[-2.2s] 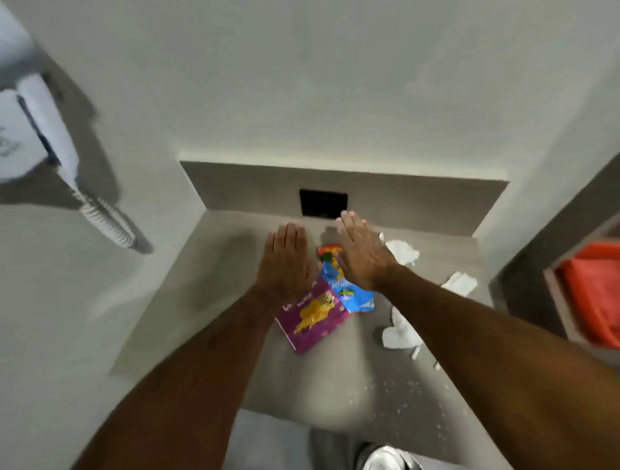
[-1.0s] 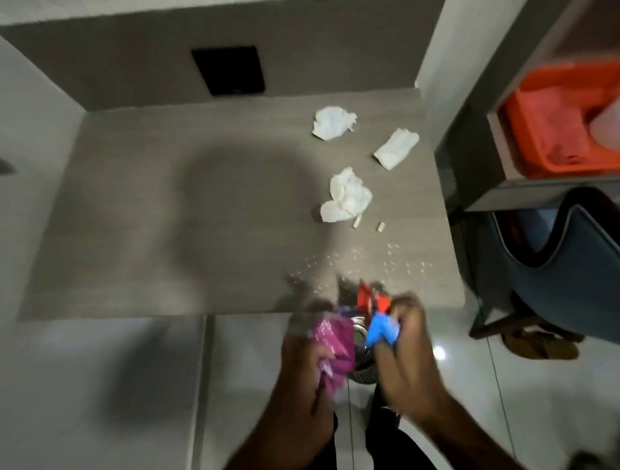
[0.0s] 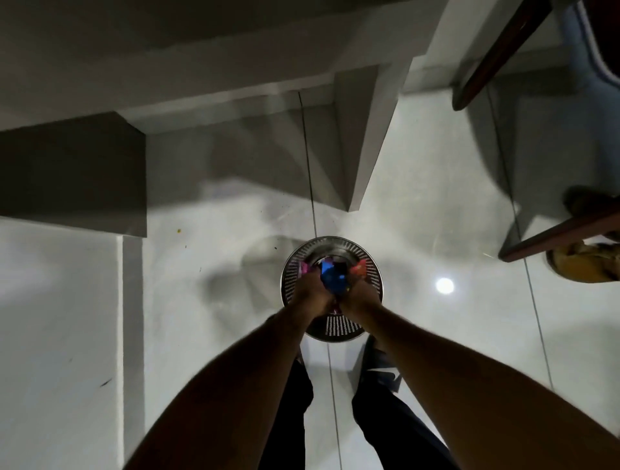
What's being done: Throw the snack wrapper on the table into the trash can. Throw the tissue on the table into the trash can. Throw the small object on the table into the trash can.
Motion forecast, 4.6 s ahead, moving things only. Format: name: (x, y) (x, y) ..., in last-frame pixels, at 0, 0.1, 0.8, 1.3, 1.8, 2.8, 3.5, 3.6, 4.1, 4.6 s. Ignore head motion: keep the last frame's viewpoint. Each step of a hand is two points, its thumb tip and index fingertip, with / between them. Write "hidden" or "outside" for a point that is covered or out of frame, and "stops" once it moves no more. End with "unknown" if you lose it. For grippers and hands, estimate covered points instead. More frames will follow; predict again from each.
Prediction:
blue and orange snack wrapper: (339, 274) (341, 280) (316, 282) stops
round crumpled white tissue: outside outside outside outside outside (322, 294) hidden hidden hidden hidden
folded white tissue: outside outside outside outside outside (344, 302) hidden hidden hidden hidden

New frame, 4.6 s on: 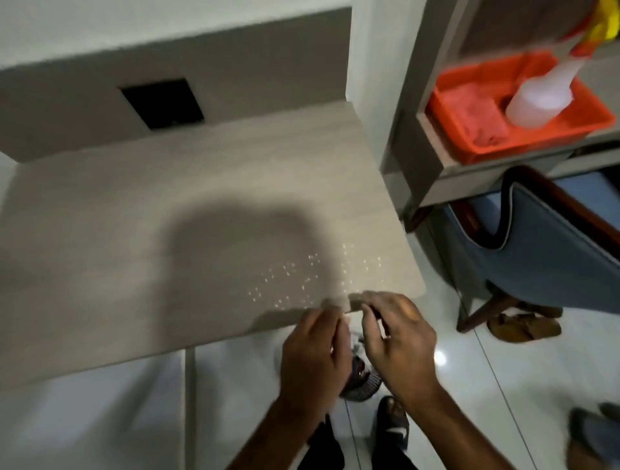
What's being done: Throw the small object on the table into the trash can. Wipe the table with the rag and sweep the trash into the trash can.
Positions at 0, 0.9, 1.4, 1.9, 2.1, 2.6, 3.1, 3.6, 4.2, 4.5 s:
pinkish-red rag: (476, 113) (476, 113) (476, 113) (476, 113) (476, 113) (469, 103) (480, 72) (419, 341) (389, 377) (407, 389)
perforated metal trash can: (359, 373) (359, 373) (359, 373) (359, 373) (359, 373) (359, 373) (359, 373) (359, 373) (350, 359) (348, 362)
left hand: (340, 318)/(341, 309) (345, 364)/(341, 358) (398, 331)/(397, 315) (405, 171)/(373, 133) (397, 148)/(367, 121) (388, 139)/(352, 120) (416, 156)/(371, 132) (402, 395)/(385, 361) (345, 387)/(344, 385) (345, 405)/(346, 393)
right hand: (370, 308)/(361, 298) (370, 365)/(368, 364) (419, 346)/(415, 336) (457, 146)/(480, 110) (479, 97)/(491, 70) (450, 113)/(466, 91) (499, 84)/(487, 64) (426, 329)/(424, 312) (390, 363)/(385, 348) (413, 369)/(402, 350)

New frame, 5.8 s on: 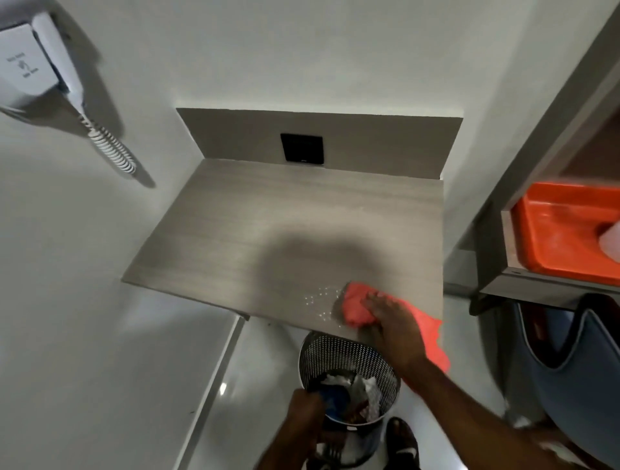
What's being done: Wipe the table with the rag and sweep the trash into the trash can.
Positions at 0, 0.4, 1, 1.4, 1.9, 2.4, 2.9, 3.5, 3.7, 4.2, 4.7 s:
pinkish-red rag: (392, 315) (361, 376) (368, 280) (287, 372) (394, 248) (289, 272) (376, 268) (388, 415) (395, 425) (378, 423) (415, 436)
perforated metal trash can: (349, 380) (334, 389) (312, 371) (308, 370) (308, 363) (299, 371) (323, 388) (362, 417) (372, 421) (366, 420) (360, 458)
left hand: (338, 420)/(334, 408) (318, 402)/(309, 402) (292, 389)/(292, 384) (289, 391)/(292, 390) (292, 373)/(290, 375) (277, 379)/(279, 383) (302, 401)/(304, 404) (347, 438)/(346, 434) (355, 452)/(358, 437) (352, 429)/(351, 428) (431, 433)/(409, 417)
right hand: (373, 332)/(366, 305) (365, 365)/(345, 342) (350, 291)/(350, 264) (295, 371)/(271, 344) (377, 254)/(387, 232) (279, 286)/(272, 271) (373, 267)/(358, 249) (388, 443)/(370, 414) (394, 442)/(385, 412) (380, 440)/(382, 411) (380, 462)/(441, 438)

